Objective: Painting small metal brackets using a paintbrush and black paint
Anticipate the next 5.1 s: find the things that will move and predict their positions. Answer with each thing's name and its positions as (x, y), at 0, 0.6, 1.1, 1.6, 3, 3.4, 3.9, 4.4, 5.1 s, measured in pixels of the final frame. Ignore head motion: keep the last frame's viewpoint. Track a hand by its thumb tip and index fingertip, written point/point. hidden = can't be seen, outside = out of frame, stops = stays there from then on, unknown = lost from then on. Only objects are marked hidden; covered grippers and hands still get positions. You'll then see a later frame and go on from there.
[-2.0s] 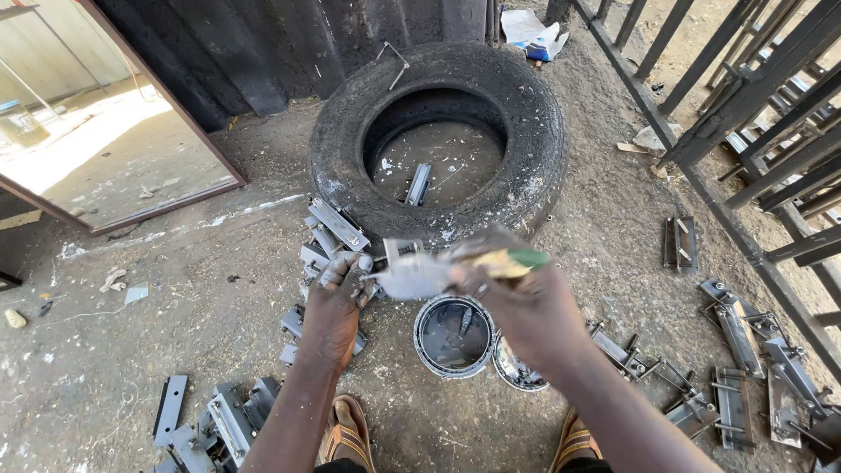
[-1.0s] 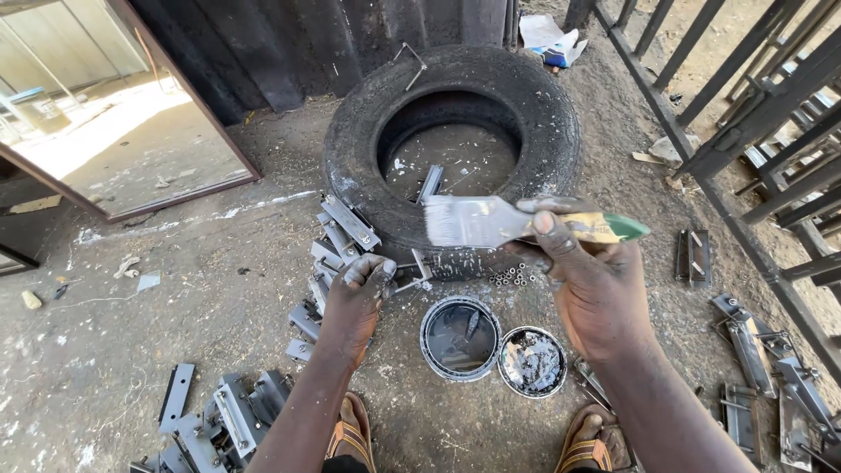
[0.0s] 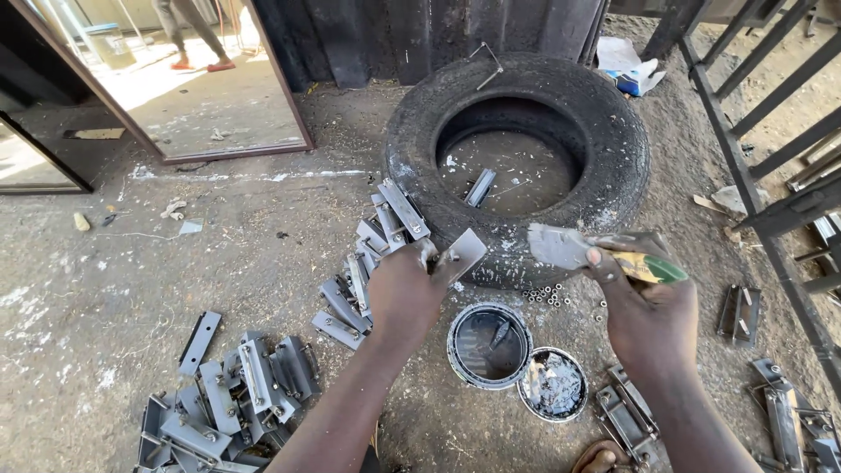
paintbrush with green-tipped handle: (605, 258) (604, 257) (562, 269) (490, 300) (487, 296) (496, 292) (632, 239) (612, 243) (603, 240)
gray metal angle bracket: (459, 256) (458, 255) (460, 282) (443, 277) (459, 277) (453, 274) (422, 242) (416, 240) (423, 275)
left hand: (466, 262)/(432, 266) (465, 259)/(431, 280) (436, 259)/(417, 289) (428, 264)/(409, 291) (436, 260)/(418, 290) (434, 263)/(415, 288) (396, 243)/(394, 258) (388, 241)/(387, 253) (406, 270)/(407, 272)
right hand: (591, 260)/(592, 256) (592, 254)/(590, 248) (561, 275)/(552, 263) (493, 318)/(485, 294) (475, 283)/(512, 309) (490, 278)/(509, 302) (645, 241)/(666, 253) (619, 247)/(628, 244) (614, 232)/(616, 234)

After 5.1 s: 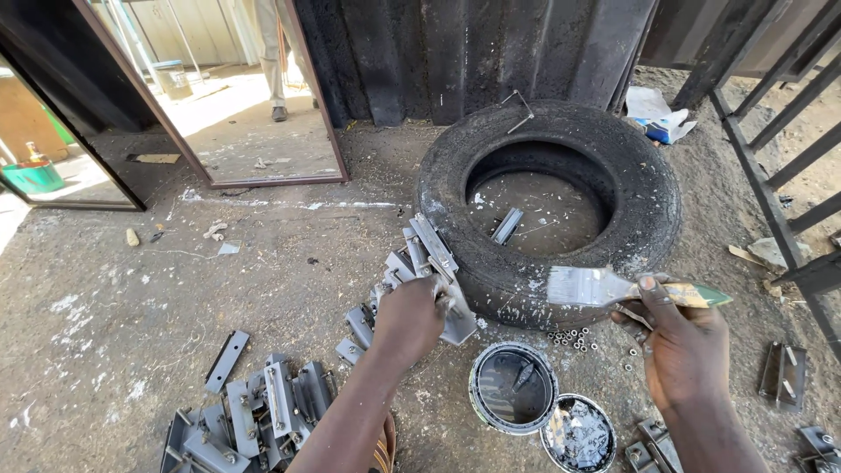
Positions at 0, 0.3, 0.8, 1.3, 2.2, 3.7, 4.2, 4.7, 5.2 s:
paintbrush with green-tipped handle: (635, 290) (629, 293) (608, 296) (622, 293) (672, 298) hidden hidden (585, 368) (581, 338)
gray metal angle bracket: (453, 313) (446, 296) (457, 286) (437, 267) (462, 289) (453, 308) (427, 298) (436, 280) (418, 290)
metal strip with two bolts: (633, 317) (627, 315) (610, 316) (622, 314) hidden hidden hidden hidden (538, 313)
left hand: (437, 307)/(438, 309) (413, 312)/(430, 316) (418, 308)/(431, 307) (387, 298)/(412, 291) (423, 299)/(426, 272) (424, 306)/(432, 316) (429, 304)/(443, 295) (434, 292)/(442, 288) (381, 275)/(387, 295)
right hand: (646, 283)/(648, 286) (635, 282)/(635, 282) (612, 285)/(608, 290) (634, 280)/(630, 284) (641, 288)/(628, 286) outside unknown

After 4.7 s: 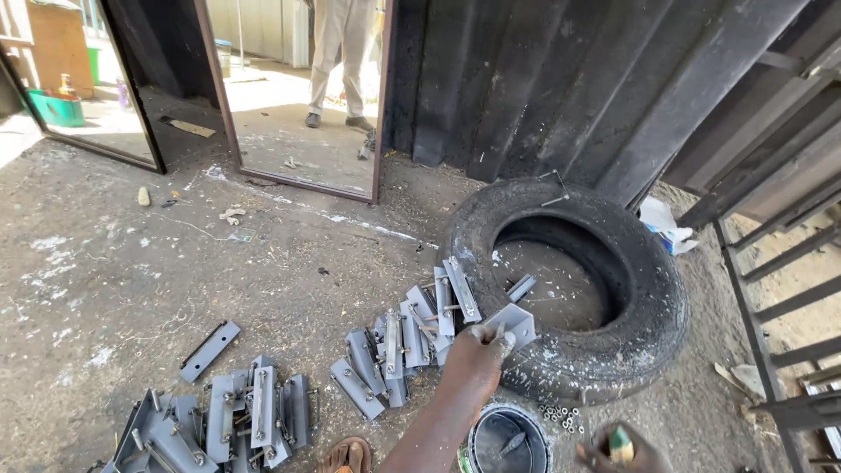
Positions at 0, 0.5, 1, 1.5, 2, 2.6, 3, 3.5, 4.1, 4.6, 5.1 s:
paintbrush with green-tipped handle: (620, 449) (638, 420) (606, 424) (607, 415) outside (784, 370) (597, 437) (576, 415) (564, 402) stops
gray metal angle bracket: (506, 328) (485, 333) (481, 337) (498, 334) (488, 323) (499, 310) (505, 325) (505, 335) (496, 326) (502, 331) (503, 331)
metal strip with two bolts: hidden (598, 385) (565, 383) (573, 370) (573, 378) (572, 388) (572, 393) (558, 372) (543, 365) stops
left hand: (506, 340)/(507, 337) (456, 310)/(453, 329) (443, 313)/(447, 329) (468, 310)/(479, 334) (461, 305)/(462, 333) (480, 301)/(477, 314) (480, 300)/(481, 328) (481, 312)/(474, 332) (471, 308)/(469, 329) (478, 314)/(481, 334) (478, 312)/(478, 336)
right hand: (578, 438)/(595, 440) (600, 386)/(588, 388) (576, 395)/(570, 387) (586, 380)/(573, 370) (731, 388)/(698, 378) (770, 380)/(732, 373) (576, 395)/(564, 388) (570, 363)/(560, 374) (554, 358)/(541, 373) stops

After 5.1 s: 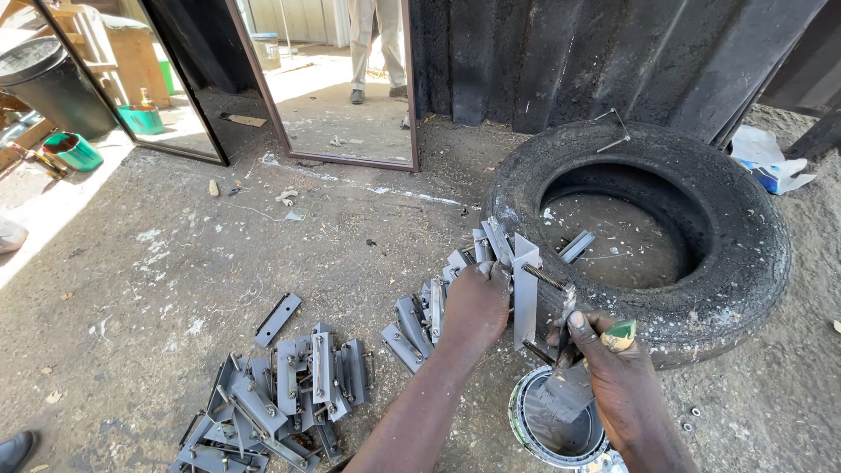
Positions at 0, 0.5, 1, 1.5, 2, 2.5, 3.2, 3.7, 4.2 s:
paintbrush with green-tipped handle: (591, 365) (592, 364) (590, 365) (588, 367) (589, 367) (579, 370) (570, 395) stops
gray metal angle bracket: (526, 289) (527, 288) (526, 288) (523, 286) (522, 283) (536, 284) (556, 292) (550, 284) (553, 282)
metal strip with two bolts: (566, 323) (566, 322) (563, 323) (560, 323) (561, 321) (580, 320) (576, 343) (572, 342) (568, 343)
left hand: (497, 271)/(499, 295) (500, 270)/(497, 297) (500, 270)/(498, 298) (497, 268)/(499, 297) (495, 268)/(500, 295) (509, 274)/(510, 302) (532, 284)/(530, 310) stops
right hand: (574, 314)/(560, 332) (574, 313)/(559, 331) (571, 314)/(559, 329) (567, 315)/(554, 329) (576, 312)/(554, 327) (601, 308)/(576, 328) (602, 307)/(575, 315) (589, 309)/(569, 327) (586, 310)/(565, 318)

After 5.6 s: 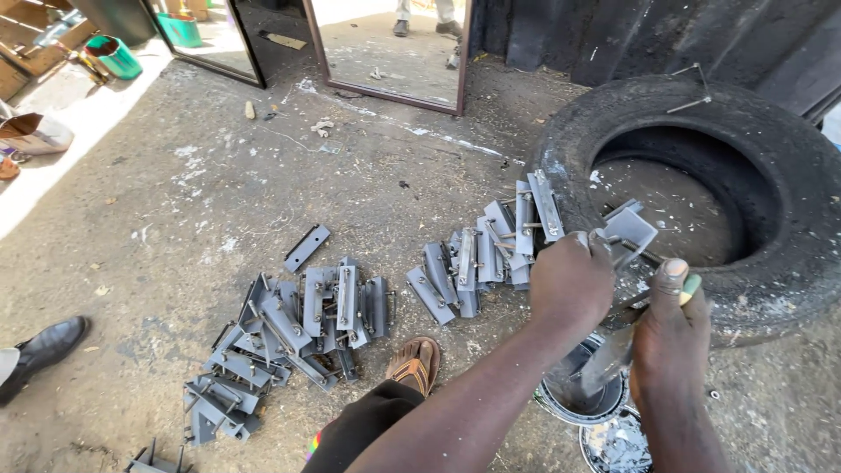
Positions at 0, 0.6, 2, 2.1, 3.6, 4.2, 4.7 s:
paintbrush with green-tipped handle: (637, 334) (645, 301) (646, 294) (647, 294) (636, 286) (643, 293) (834, 379)
gray metal angle bracket: (627, 234) (584, 234) (601, 240) (603, 240) (589, 223) (545, 250) (568, 326)
metal strip with two bolts: (647, 285) (624, 261) (661, 249) (662, 249) (620, 238) (552, 264) (575, 333)
left hand: (601, 241)/(599, 276) (552, 221)/(568, 238) (585, 243)/(597, 278) (584, 244)/(595, 279) (589, 223)/(624, 246) (523, 242)/(533, 267) (555, 287)/(556, 297)
right hand: (677, 261)/(649, 281) (586, 286)/(652, 272) (621, 288)/(683, 249) (618, 291)/(681, 253) (638, 299)/(642, 256) (651, 312)/(637, 309) (815, 384)/(783, 384)

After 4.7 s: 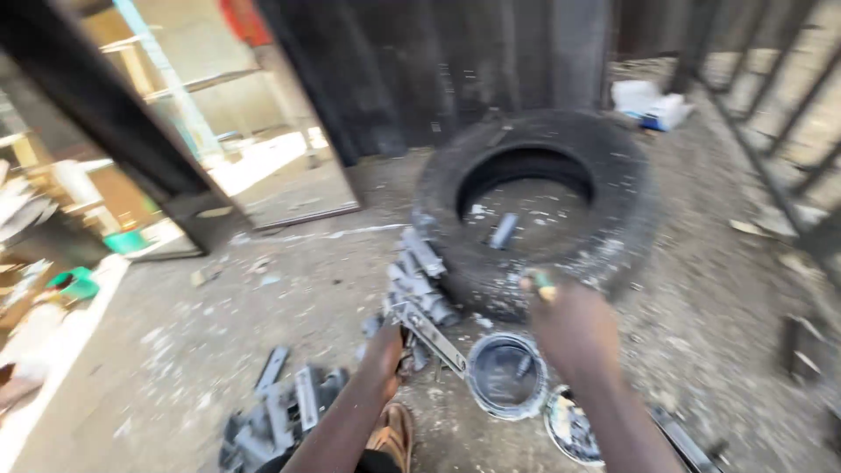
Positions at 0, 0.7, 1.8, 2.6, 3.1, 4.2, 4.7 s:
paintbrush with green-tipped handle: (544, 288) (505, 329) hidden hidden (461, 330) (761, 459) outside
gray metal angle bracket: (427, 335) (332, 317) (373, 319) (376, 319) (357, 306) hidden hidden
metal strip with two bolts: (435, 338) (335, 317) (373, 319) (373, 321) (357, 306) hidden hidden
left hand: (398, 311)/(415, 318) (328, 316)/(338, 314) (376, 324)/(380, 325) (391, 348)/(391, 354) (364, 319)/(364, 326) (531, 374)/(531, 372) (589, 424)/(587, 427)
right hand: (531, 296)/(526, 306) (483, 326)/(491, 319) (569, 318)/(565, 314) (570, 325)/(560, 321) (444, 326)/(449, 320) (741, 472)/(743, 471) outside

